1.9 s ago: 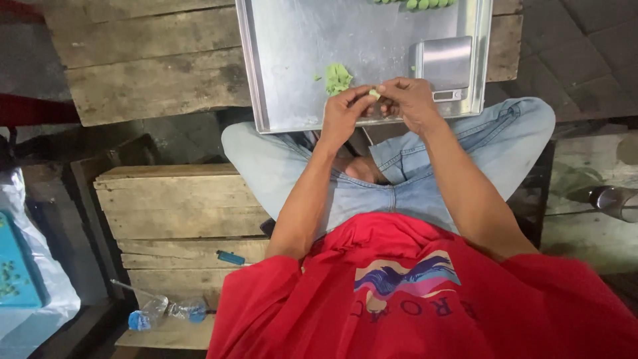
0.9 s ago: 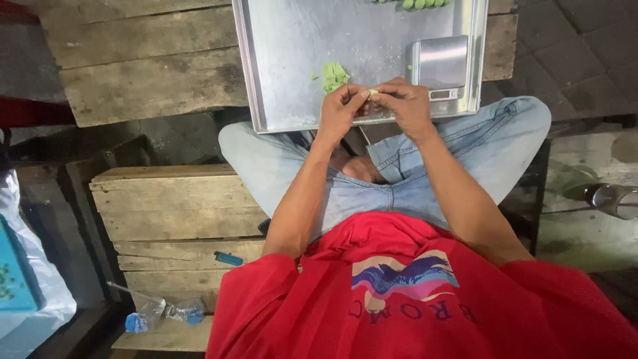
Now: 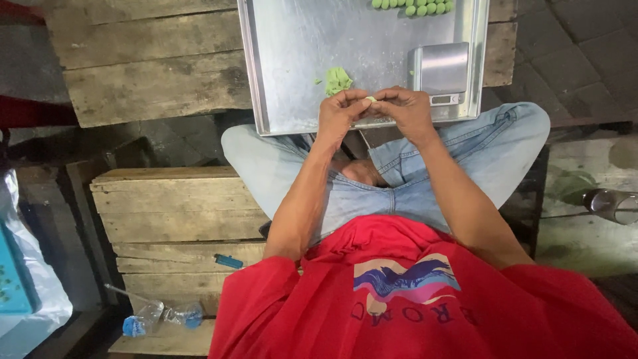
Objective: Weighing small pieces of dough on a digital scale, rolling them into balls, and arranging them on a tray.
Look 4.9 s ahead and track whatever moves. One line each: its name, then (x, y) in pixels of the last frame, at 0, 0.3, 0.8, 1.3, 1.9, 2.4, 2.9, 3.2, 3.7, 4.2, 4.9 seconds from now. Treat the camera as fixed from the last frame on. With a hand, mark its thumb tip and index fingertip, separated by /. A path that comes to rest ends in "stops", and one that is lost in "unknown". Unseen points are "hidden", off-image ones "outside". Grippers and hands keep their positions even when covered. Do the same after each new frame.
small green dough ball: (371, 100) (373, 100) (371, 99) (372, 101) (370, 96) (370, 99) (371, 98) (374, 98) (371, 101) (371, 105) (385, 88)
left hand: (369, 100)/(366, 92) (368, 98)/(370, 97) (370, 101)/(371, 94) (367, 98)/(372, 102) (368, 99)/(367, 90) (367, 94)/(372, 108) (365, 95)/(370, 97) (375, 96)/(376, 108) (371, 96)/(378, 108) (372, 102)/(378, 97) (369, 104)/(367, 85)

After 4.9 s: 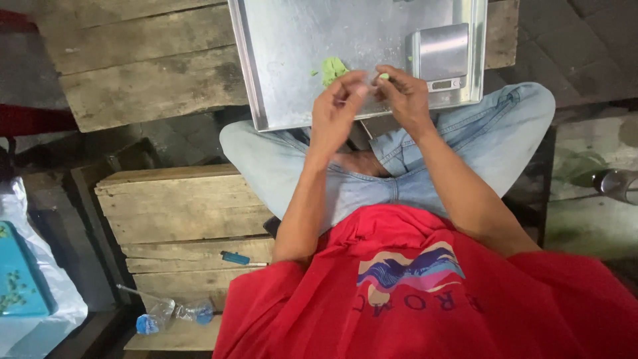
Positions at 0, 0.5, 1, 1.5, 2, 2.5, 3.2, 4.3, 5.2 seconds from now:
small green dough ball: (384, 76) (382, 78) (370, 61) (362, 51) (365, 84) (363, 90) (361, 97) (359, 70) (359, 85)
left hand: (367, 93)/(365, 73) (362, 119)/(371, 105) (348, 114)/(348, 109) (343, 106)/(345, 100) (360, 89)/(359, 76) (357, 89)/(358, 84) (358, 92)/(361, 87) (345, 84)/(348, 76) (359, 92)/(356, 80)
right hand: (375, 86)/(373, 74) (380, 80)/(378, 68) (366, 65)/(364, 57) (364, 48)/(369, 41) (369, 87)/(373, 78) (364, 95)/(367, 86) (357, 103)/(355, 87) (357, 75)/(361, 63) (362, 86)/(365, 83)

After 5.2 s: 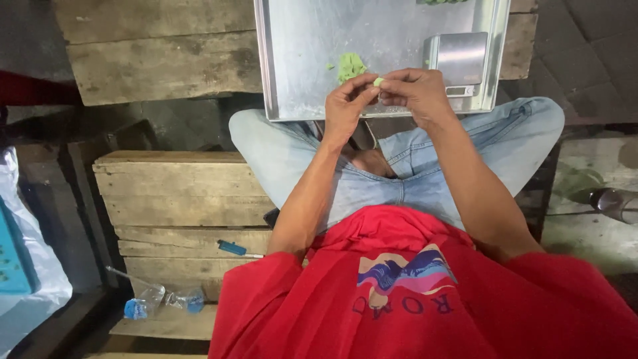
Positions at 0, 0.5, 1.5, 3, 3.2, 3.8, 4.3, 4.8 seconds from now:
small green dough ball: (378, 82) (382, 85) (382, 85) outside stops
lump of green dough: (351, 67) (351, 67) (351, 67) (351, 67) (351, 67) (351, 67) (363, 68) (363, 72)
left hand: (377, 89)/(375, 76) (382, 92)/(380, 78) (375, 86)/(375, 76) (425, 5)/outside (422, 2)/outside (416, 9)/outside (380, 65)/(360, 49) (407, 50)/(386, 49)
right hand: (380, 83)/(383, 81) (387, 86)/(389, 84) (387, 86)/(384, 75) (443, 124)/(443, 117) (442, 125)/(442, 117) (440, 122)/(439, 116) (430, 122)/(428, 121) (443, 127)/(446, 126)

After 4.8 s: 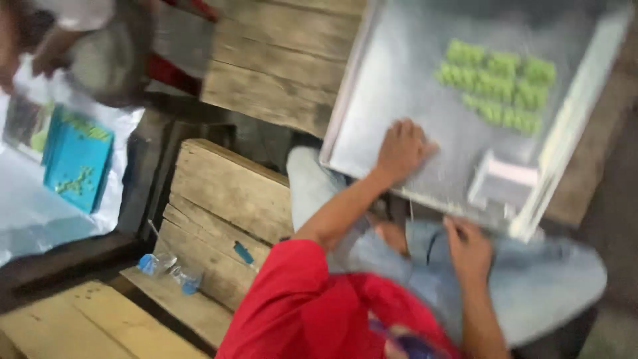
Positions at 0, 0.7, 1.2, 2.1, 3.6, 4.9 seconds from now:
lump of green dough: (386, 155) (385, 159) (390, 162) hidden (375, 161) (438, 174)
left hand: (427, 149)/(410, 143) (398, 160)/(391, 152) (385, 152)/(374, 120) (314, 100)/(310, 88) (313, 104)/(308, 92) (316, 102)/(301, 89)
right hand: (443, 224)/(447, 225) (428, 197)/(429, 191) (389, 139)/(388, 155) (343, 104)/(355, 80) (374, 147)/(378, 136) (431, 155)/(435, 160)

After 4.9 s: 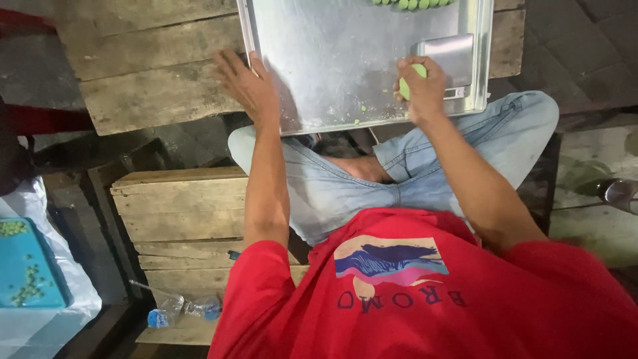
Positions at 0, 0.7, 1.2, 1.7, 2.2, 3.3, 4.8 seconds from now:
lump of green dough: (412, 80) (499, 81) (434, 82) (391, 101) (388, 99) (400, 87) hidden
silver digital scale: (448, 65) (447, 75) (325, 84) (310, 85) stops
left hand: (253, 53)/(228, 45) (443, 99)/(462, 34) (336, 115)/(324, 50) (393, 111)/(378, 94) (381, 104)/(383, 85) (373, 108)/(367, 90) (384, 102)/(368, 84)
right hand: (398, 62)/(404, 66) (531, 63)/(509, 59) (437, 55)/(431, 58) (410, 84)/(383, 85) (392, 74)/(377, 77) (405, 54)/(399, 90) (374, 10)/outside

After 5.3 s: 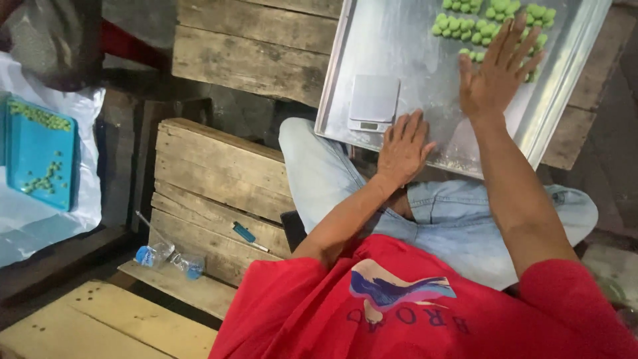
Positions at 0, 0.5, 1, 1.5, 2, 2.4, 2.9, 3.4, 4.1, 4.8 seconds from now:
bunch of green dough balls: (477, 56) hidden hidden hidden hidden hidden hidden hidden (460, 77) (441, 102)
right hand: (456, 55)/(506, 25) (456, 52)/(503, 24) (456, 55)/(503, 21) (452, 57)/(498, 19) (447, 67)/(499, 28) (444, 62)/(488, 27) (451, 61)/(471, 36) (449, 61)/(466, 52) (456, 72)/(464, 69) (437, 93)/(442, 101)

